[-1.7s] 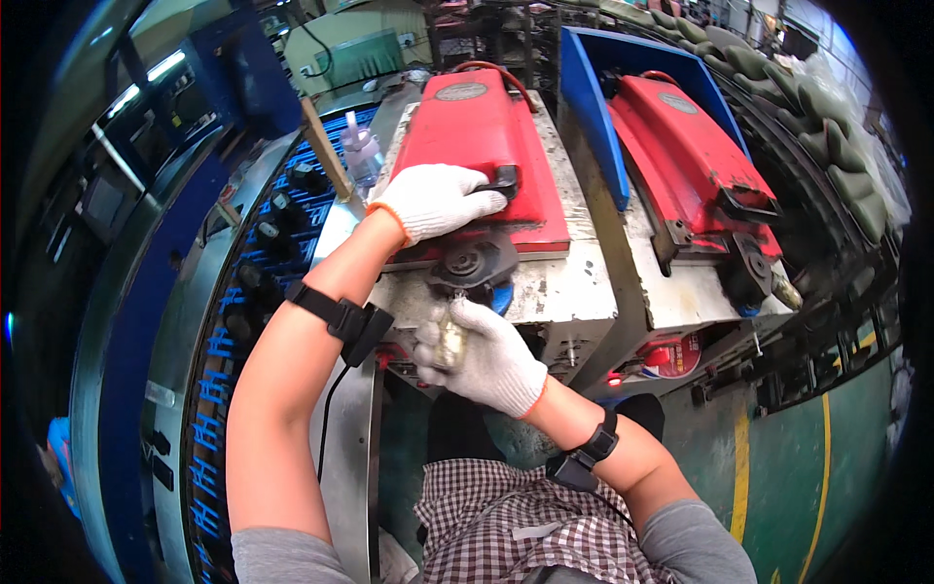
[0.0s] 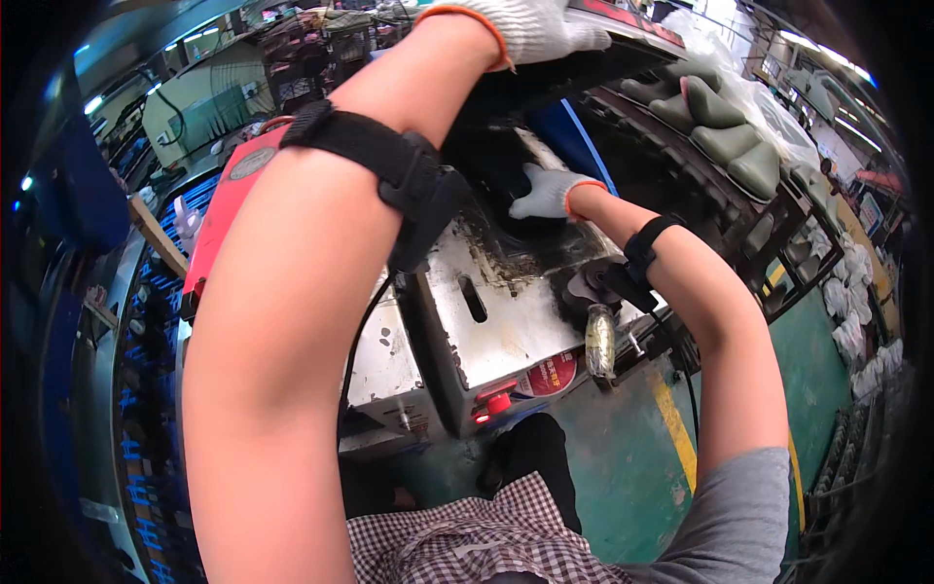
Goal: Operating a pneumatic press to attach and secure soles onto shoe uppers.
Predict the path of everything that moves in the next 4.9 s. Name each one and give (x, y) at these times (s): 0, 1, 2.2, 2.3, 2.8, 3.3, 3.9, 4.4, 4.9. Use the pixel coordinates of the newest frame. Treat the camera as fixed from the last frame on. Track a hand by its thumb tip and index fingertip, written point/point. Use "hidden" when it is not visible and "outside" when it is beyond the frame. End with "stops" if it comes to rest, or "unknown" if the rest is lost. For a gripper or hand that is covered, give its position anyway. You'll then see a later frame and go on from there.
red press lid with black handle: (606, 44) (477, 60) stops
black cam latch with taped lever: hidden (242, 395) (265, 370) (262, 369) (260, 393) (260, 393) (260, 393) (250, 387) (272, 359)
black shoe on green last: (511, 194) (153, 494) (135, 478) stops
left hand: (595, 31)/outside (183, 508)/(184, 484) (225, 480)/(197, 471) (220, 478)/(194, 471) (216, 478)/(194, 471) (213, 479)/(193, 473) (213, 479)/(193, 474) (218, 483)/(197, 478) (155, 544)/(173, 577)
right hand: (508, 210)/(527, 165) (312, 426)/(276, 382) (293, 379)/(272, 337) (291, 381)/(275, 339) (280, 554)/(201, 525) outside outside (281, 373)/(270, 327) (302, 358)/(286, 325)

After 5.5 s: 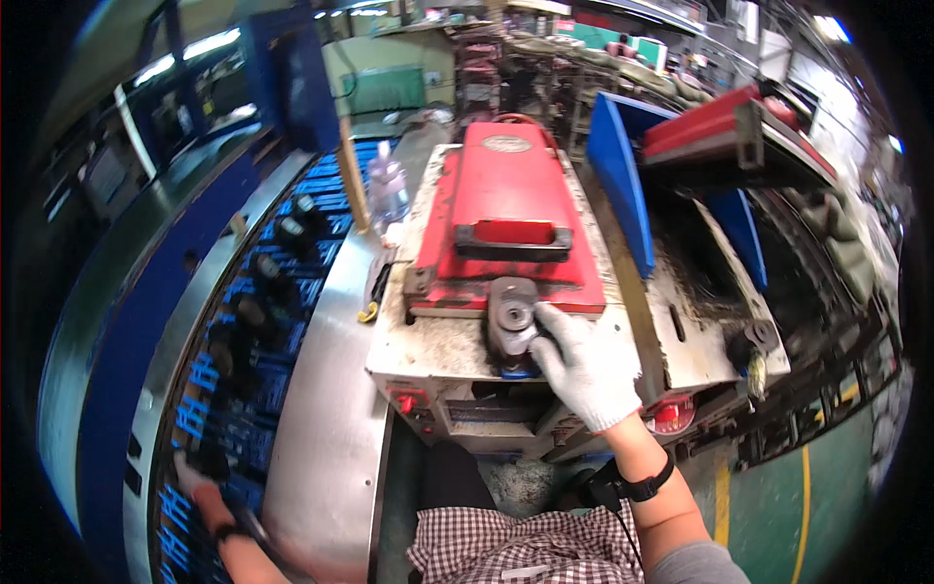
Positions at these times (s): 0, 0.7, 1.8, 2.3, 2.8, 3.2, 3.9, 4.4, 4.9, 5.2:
red press lid with black handle: (737, 139) (737, 139) (746, 150) (718, 229) (700, 228) stops
black cam latch with taped lever: (515, 324) (547, 338) stops
black shoe on green last: (210, 456) (615, 377) (718, 262) hidden hidden hidden hidden hidden hidden hidden
left hand: (180, 446)/(190, 446) (487, 468)/(482, 357) (788, 103)/(763, 92) (758, 264)/(764, 237) (735, 300)/(753, 277) (734, 296)/(752, 274) (556, 255)/(542, 232) (542, 262)/(522, 250) (537, 254)/(522, 243) (542, 247)/(523, 241)
right hand: (539, 343)/(547, 308) (574, 472)/(586, 354) (707, 257)/(714, 228) (720, 390)/(723, 369) (754, 393)/(761, 373) (799, 339)/(809, 322) (752, 292)/(752, 272) stops

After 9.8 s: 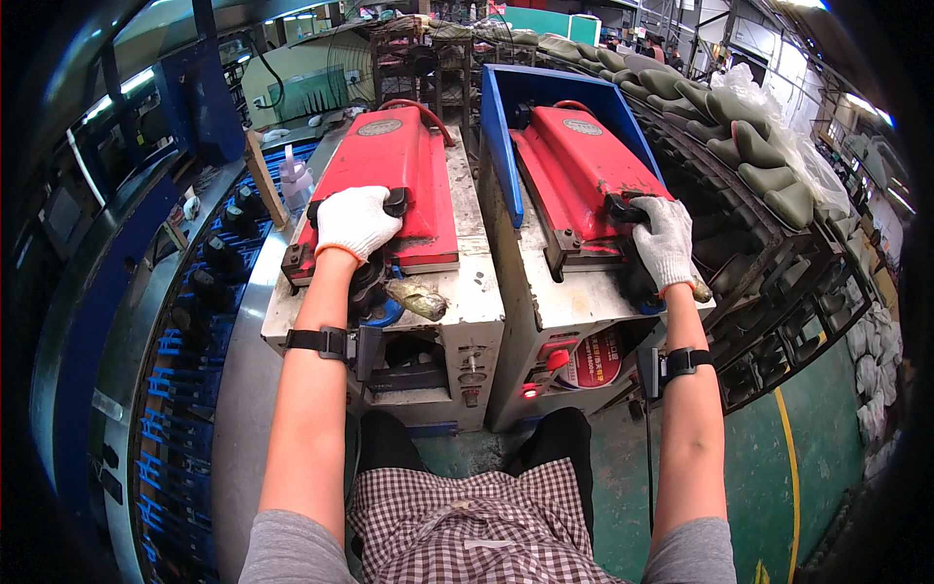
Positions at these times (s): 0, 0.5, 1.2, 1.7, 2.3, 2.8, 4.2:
red press lid with black handle: (385, 174) (384, 174) (385, 173) (384, 175) (381, 181) (358, 179) (334, 111)
black cam latch with taped lever: (388, 292) (388, 292) (388, 292) (388, 292) (372, 290) (337, 300) (303, 311)
left hand: (396, 212)/(382, 209) (395, 212)/(381, 209) (396, 212)/(381, 209) (397, 213)/(382, 210) (402, 223)/(389, 211) (372, 148)/(373, 126) (193, 331)/(190, 336)
right hand: (643, 224)/(638, 205) (641, 224)/(638, 205) (642, 223)/(638, 204) (643, 224)/(639, 204) (363, 352)/(379, 292) (340, 309)/(332, 288) (341, 225)/(351, 169)

